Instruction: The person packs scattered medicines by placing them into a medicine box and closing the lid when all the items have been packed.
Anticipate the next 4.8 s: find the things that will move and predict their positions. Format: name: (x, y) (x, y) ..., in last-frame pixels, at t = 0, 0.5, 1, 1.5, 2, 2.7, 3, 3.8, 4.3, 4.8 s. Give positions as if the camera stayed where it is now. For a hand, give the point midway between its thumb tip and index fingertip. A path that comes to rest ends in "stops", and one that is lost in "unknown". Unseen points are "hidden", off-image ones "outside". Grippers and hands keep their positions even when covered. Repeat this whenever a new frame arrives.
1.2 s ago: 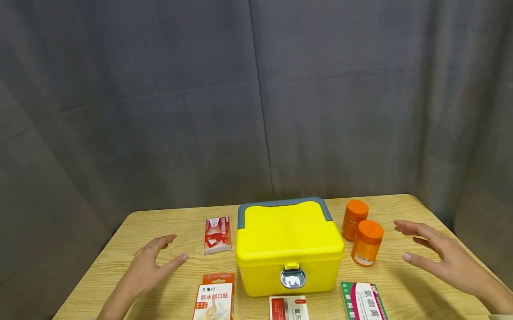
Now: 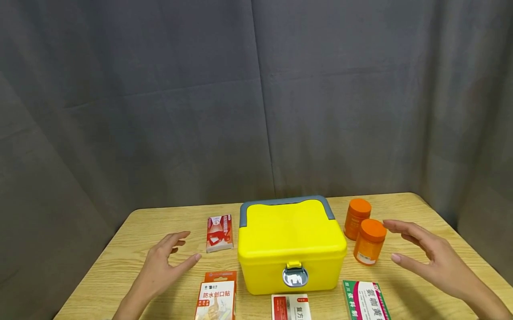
left hand: (201, 238) (206, 240) (212, 241) (215, 240) (221, 240) (232, 241) (236, 239) (242, 239) (245, 240) (247, 240)
right hand: (381, 234) (376, 235) (371, 235) (366, 237) (358, 238) (349, 235) (346, 235) (337, 235) stops

